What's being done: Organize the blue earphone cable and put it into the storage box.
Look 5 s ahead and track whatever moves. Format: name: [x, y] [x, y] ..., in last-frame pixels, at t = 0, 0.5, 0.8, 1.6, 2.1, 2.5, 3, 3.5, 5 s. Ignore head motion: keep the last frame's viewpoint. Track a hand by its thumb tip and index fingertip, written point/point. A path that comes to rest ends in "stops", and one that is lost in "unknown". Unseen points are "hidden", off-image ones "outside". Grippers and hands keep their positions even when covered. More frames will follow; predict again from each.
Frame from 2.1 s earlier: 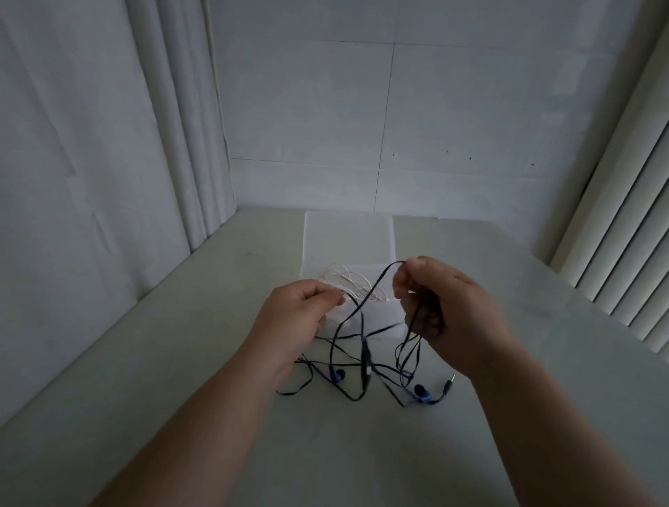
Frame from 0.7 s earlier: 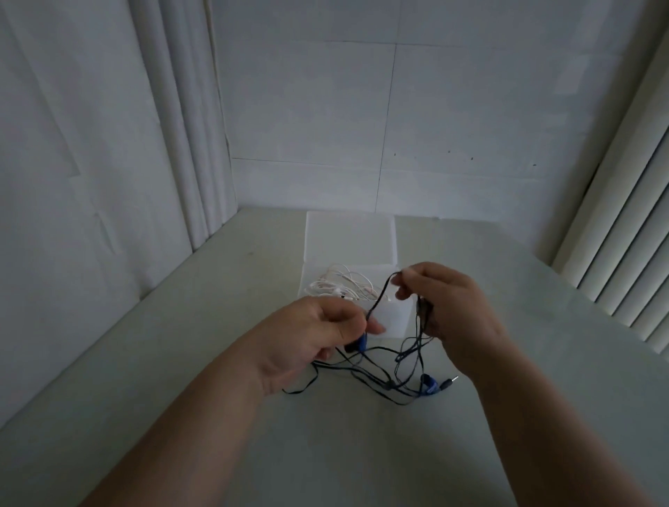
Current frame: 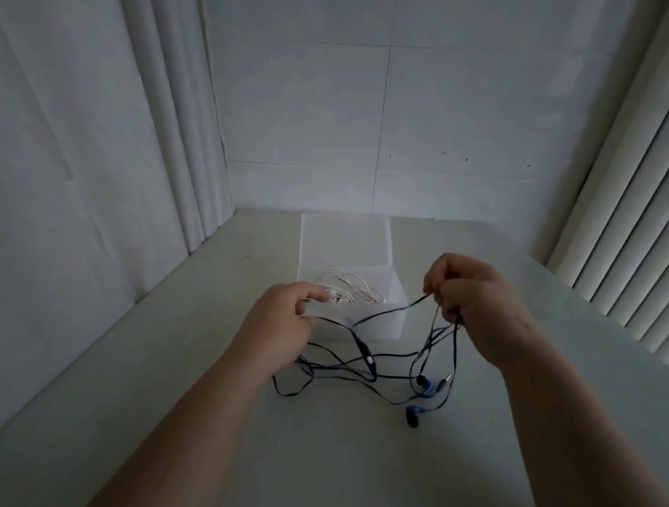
blue earphones with cable: [376, 358] [382, 375] [384, 373] [364, 358] [378, 294] [368, 298] [370, 278] [341, 257] [329, 309]
left hand: [310, 315]/[333, 297] [314, 326]/[354, 311] [343, 372]/[349, 350] [334, 306]/[337, 307] [283, 260]/[299, 260] [257, 294]/[266, 281] [334, 281]/[338, 301] [289, 247]/[299, 213] [318, 254]/[326, 224]
right hand: [444, 305]/[438, 297] [437, 352]/[410, 336] [427, 333]/[410, 319] [347, 320]/[351, 282] [379, 298]/[379, 311] [413, 285]/[416, 289] [390, 292]/[399, 310] [398, 287]/[408, 314] [348, 348]/[338, 314]

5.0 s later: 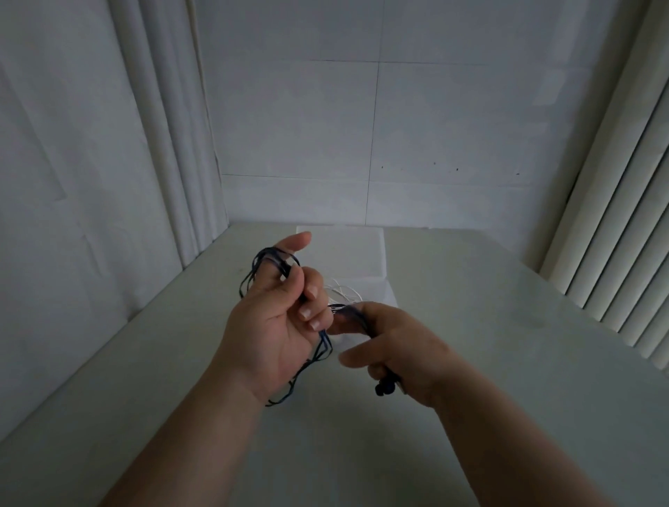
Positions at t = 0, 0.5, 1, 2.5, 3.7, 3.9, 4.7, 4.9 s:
blue earphones with cable: [322, 324] [321, 344] [329, 290] [332, 295] [323, 311] [321, 319] [346, 360] [350, 371]
left hand: [310, 270]/[317, 240] [275, 257]/[284, 258] [237, 256]/[241, 277] [222, 253]/[245, 242] [209, 268]/[216, 273] [194, 269]/[219, 269] [316, 304]/[300, 320] [336, 325]/[313, 344]
right hand: [343, 362]/[332, 328] [341, 376]/[341, 371] [388, 299]/[393, 314] [399, 309]/[409, 328] [397, 319]/[394, 339] [391, 323]/[378, 339] [396, 307]/[384, 319] [378, 299]/[382, 322]

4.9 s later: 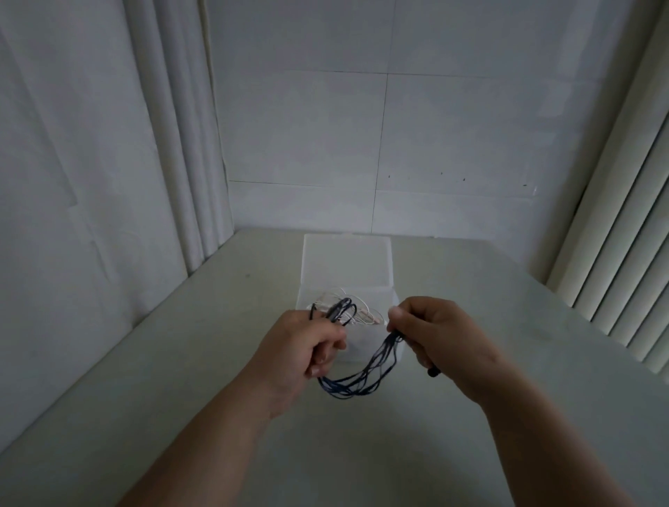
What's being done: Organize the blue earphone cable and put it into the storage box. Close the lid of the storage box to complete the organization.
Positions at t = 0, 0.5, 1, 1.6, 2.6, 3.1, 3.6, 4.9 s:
blue earphones with cable: [358, 383] [361, 395] [368, 370] hidden [376, 313] [341, 275] [332, 298] [337, 346]
translucent storage box with hinged lid: [353, 319] [353, 319] [353, 319] [353, 319] [353, 319] [353, 319] [353, 319] [348, 334]
left hand: [344, 335]/[321, 354] [358, 378]/[340, 371] [370, 359]/[356, 352] [331, 308]/[334, 301] [326, 315]/[344, 309] [305, 291]/[317, 285] [305, 299]/[324, 296] [302, 303]/[306, 285]
right hand: [386, 309]/[390, 333] [368, 339]/[346, 322] [381, 318]/[378, 328] [412, 275]/[414, 319] [415, 290]/[416, 318] [399, 298]/[392, 303] [361, 298]/[360, 299] [395, 310]/[383, 305]

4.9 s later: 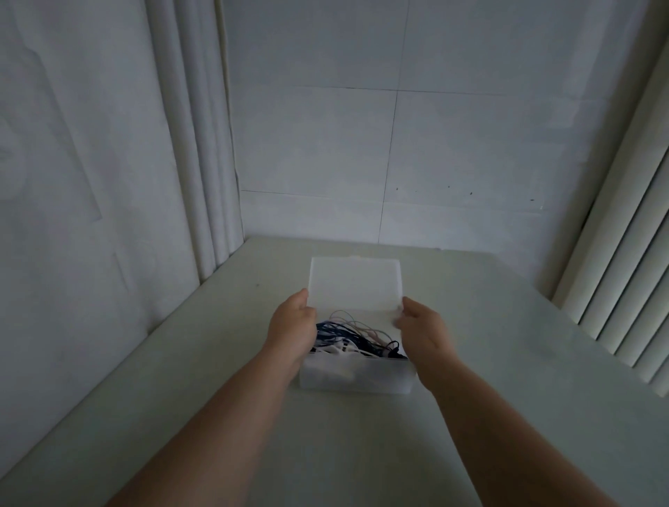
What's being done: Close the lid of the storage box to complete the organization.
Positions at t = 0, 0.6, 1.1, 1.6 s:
translucent storage box with hinged lid: [355, 348] [353, 369] [355, 375] [356, 375]
left hand: [310, 314]/[314, 296] [306, 333]/[310, 301] [302, 323]/[311, 316] [309, 328]/[317, 317]
right hand: [401, 324]/[389, 319] [407, 336]/[390, 309] [410, 331]/[397, 319] [412, 341]/[397, 320]

